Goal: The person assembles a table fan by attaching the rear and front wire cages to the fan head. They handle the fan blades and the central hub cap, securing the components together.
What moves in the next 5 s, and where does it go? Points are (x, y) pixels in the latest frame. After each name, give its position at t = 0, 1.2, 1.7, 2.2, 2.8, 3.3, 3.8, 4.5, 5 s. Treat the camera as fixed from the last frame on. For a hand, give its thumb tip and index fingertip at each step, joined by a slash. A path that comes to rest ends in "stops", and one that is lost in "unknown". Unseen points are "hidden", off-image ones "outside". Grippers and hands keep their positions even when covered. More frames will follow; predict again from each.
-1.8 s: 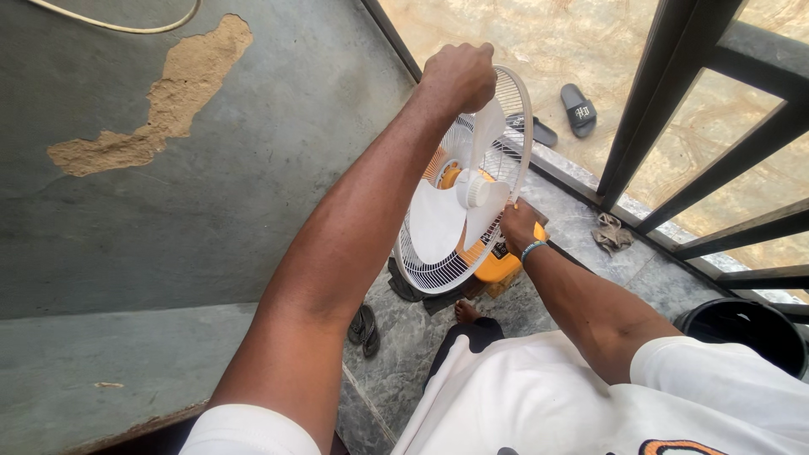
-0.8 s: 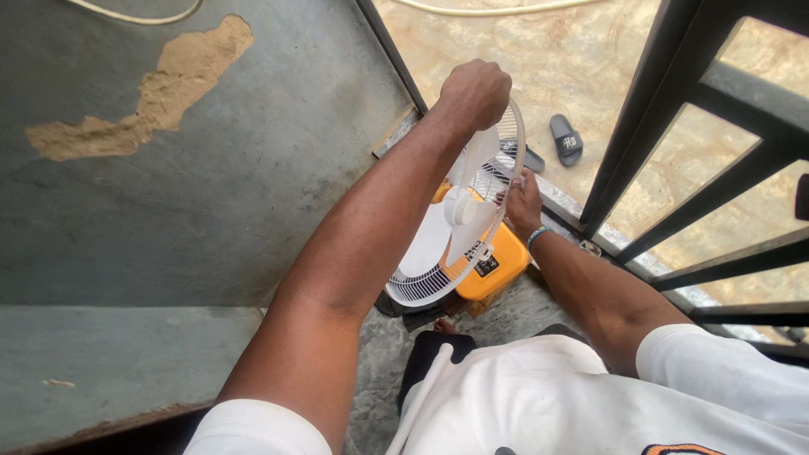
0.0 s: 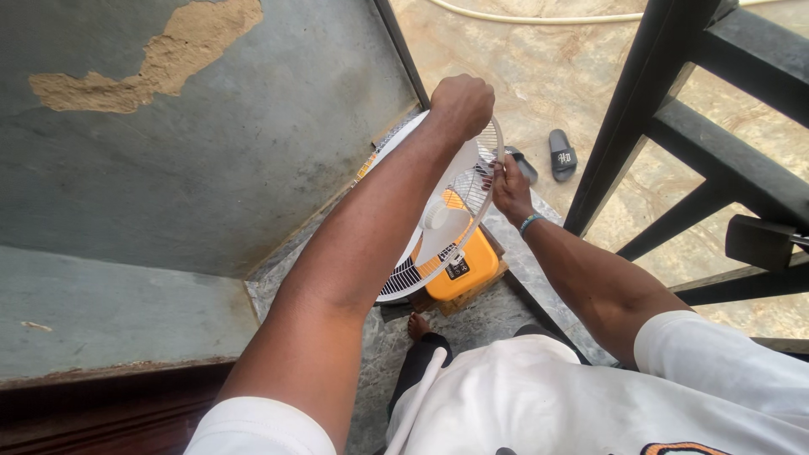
white and orange table fan: (436, 221) (439, 226) (445, 226) (449, 226) (451, 226) (455, 223) (453, 222) (441, 246) (436, 250)
left hand: (479, 105)/(475, 110) (479, 116)/(481, 110) (487, 116)/(491, 112) (495, 112)/(490, 108) (496, 102)/(497, 103) (492, 108)/(494, 107) (422, 145)/(429, 137) (368, 245)/(324, 227) (355, 263)/(352, 261)
right hand: (496, 164)/(491, 164) (499, 158)/(498, 157) (496, 143)/(497, 138) (504, 119)/(490, 125) (508, 129)/(511, 130) (517, 126)/(519, 124) (534, 124)/(535, 116) (472, 150)/(473, 116) (486, 164)/(499, 136)

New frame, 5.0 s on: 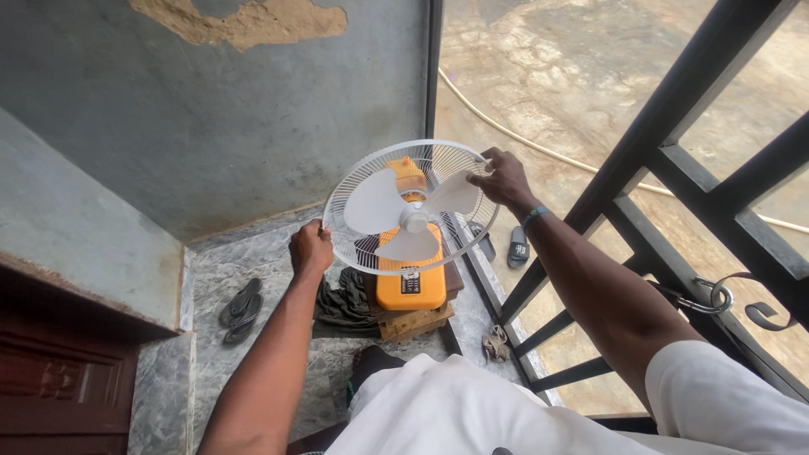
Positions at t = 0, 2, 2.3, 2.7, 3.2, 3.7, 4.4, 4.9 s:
white and orange table fan: (411, 225) (396, 213) (405, 214) (417, 237) (421, 252) (258, 268) stops
left hand: (327, 229)/(325, 228) (332, 239)/(317, 231) (331, 240)/(317, 230) (333, 237)/(322, 218) (336, 236)/(333, 222) (326, 319)/(311, 308) outside outside

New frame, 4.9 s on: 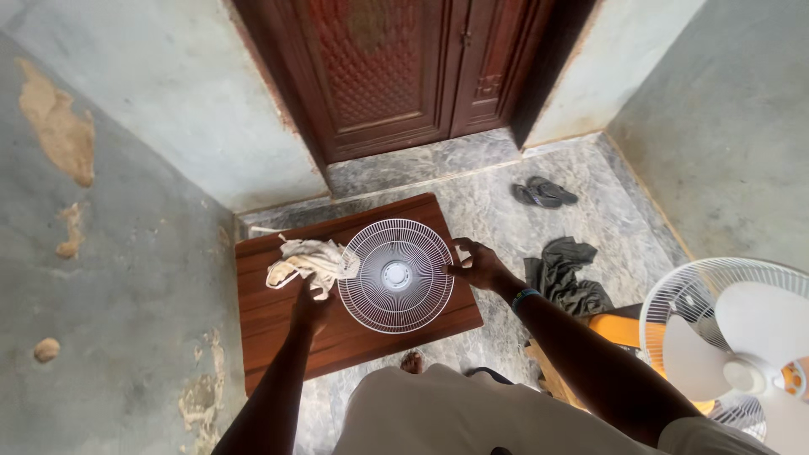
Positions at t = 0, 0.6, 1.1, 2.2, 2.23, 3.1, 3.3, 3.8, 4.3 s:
white front wire cage with Sun King logo: (396, 274) (396, 274) (381, 225) (385, 214) (385, 214) (435, 181) (488, 183) (579, 264) (607, 297)
left hand: (337, 296)/(321, 280) (320, 257)/(313, 258) (334, 235)/(306, 244) (338, 235)/(333, 239) (338, 235)/(332, 239) (363, 222)/(354, 203) (404, 207)/(399, 191) (494, 229)/(499, 213) (532, 225)/(530, 243)
right hand: (445, 271)/(453, 241) (420, 200)/(453, 174) (417, 188)/(452, 171) (437, 197)/(442, 183) (438, 197)/(442, 183) (561, 150)/(537, 173) (658, 171)/(604, 189) (736, 298)/(770, 257) (758, 367)/(797, 321)

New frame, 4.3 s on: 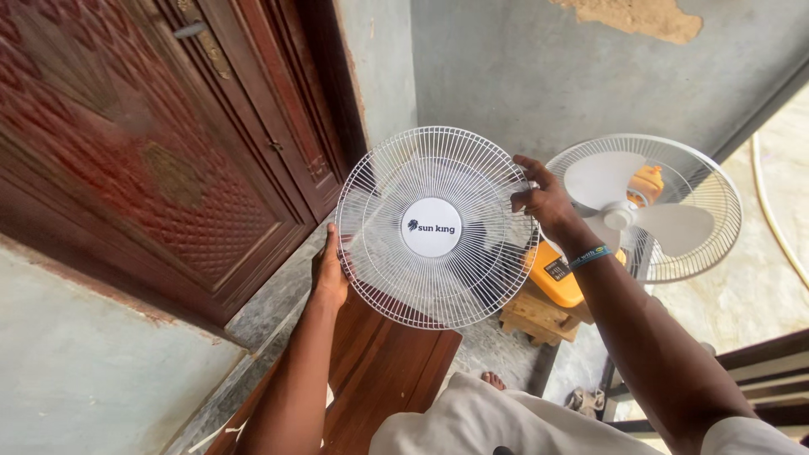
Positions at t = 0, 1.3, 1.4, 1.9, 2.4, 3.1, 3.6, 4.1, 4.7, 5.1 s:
white front wire cage with Sun King logo: (434, 227) (558, 256) (554, 247) (538, 190) (529, 157) (593, 163) (659, 175) (664, 143) (630, 185) (634, 173)
left hand: (329, 225)/(342, 239) (450, 216)/(454, 222) (445, 214)/(448, 221) (424, 187)/(435, 215) (427, 171)/(442, 197) (495, 125)/(482, 132) (569, 137)/(545, 112) (567, 77)/(545, 101) (545, 98)/(517, 128) (546, 84)/(518, 117)
right hand: (518, 203)/(513, 159) (712, 275)/(676, 271) (696, 270)/(680, 268) (663, 206)/(691, 183) (643, 139)/(674, 112) (651, 202)/(733, 182) (708, 234)/(787, 228) (774, 201)/outside (634, 221)/(703, 149) (637, 219)/(683, 152)

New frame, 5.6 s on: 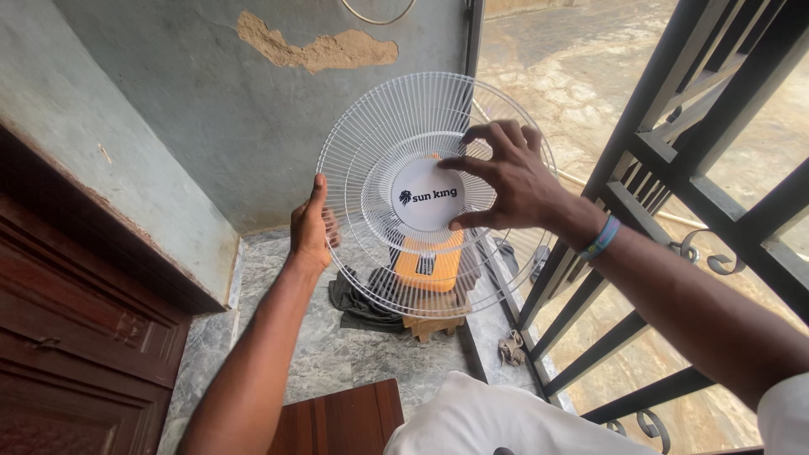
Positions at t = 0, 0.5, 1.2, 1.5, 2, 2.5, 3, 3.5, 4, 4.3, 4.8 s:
white front wire cage with Sun King logo: (431, 196) (430, 192) (416, 188) (416, 190) (417, 188) (422, 216) (428, 196) (436, 179) stops
left hand: (319, 179)/(323, 210) (324, 221)/(335, 257) (313, 223)/(324, 260) (303, 190)/(306, 227) (306, 175)/(310, 203) (317, 194)/(312, 222) (323, 177)/(322, 204) (346, 162)/(343, 181) (364, 165)/(354, 175) (366, 164)/(354, 176) (371, 170)/(358, 178)
right hand: (456, 234)/(443, 171) (458, 189)/(431, 129) (503, 162)/(482, 90) (471, 202)/(462, 127) (481, 204)/(487, 131) (568, 132)/(567, 184) (536, 140)/(545, 145) (501, 170)/(534, 140) (499, 173)/(530, 147) (493, 173)/(522, 145) (486, 177)/(514, 147)

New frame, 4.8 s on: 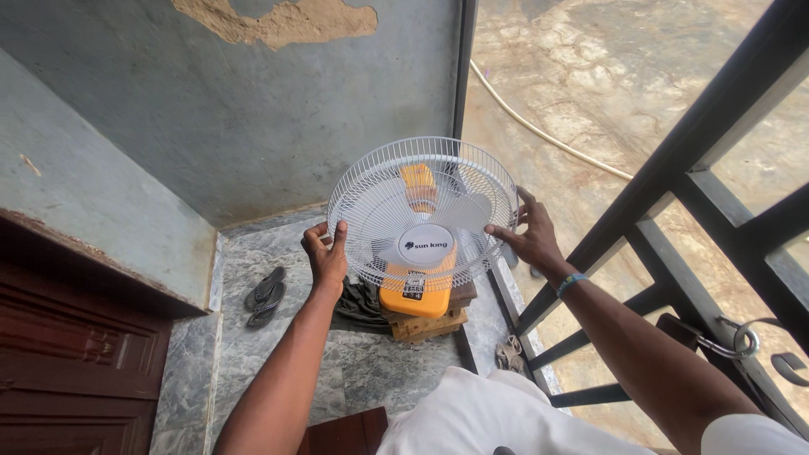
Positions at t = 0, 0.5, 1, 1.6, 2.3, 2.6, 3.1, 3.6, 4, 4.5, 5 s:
white front wire cage with Sun King logo: (423, 227) (427, 225) (422, 204) (418, 214) (416, 222) (414, 225) (400, 232) (392, 240) (397, 248) stops
left hand: (343, 224)/(328, 229) (346, 230)/(330, 229) (339, 208)/(324, 212) (343, 221)/(326, 221) (343, 239)/(321, 233) (343, 243)/(323, 237) (342, 289)/(365, 286) (383, 291)/(387, 281) (396, 298)/(390, 285) (389, 294)/(386, 286) (387, 295)/(386, 286)
right hand: (486, 234)/(519, 190) (489, 236)/(524, 203) (486, 208)/(518, 172) (481, 221)/(514, 183) (473, 236)/(498, 185) (451, 243)/(470, 172) (440, 245)/(462, 178) (436, 246)/(457, 181) (439, 251)/(460, 187) stops

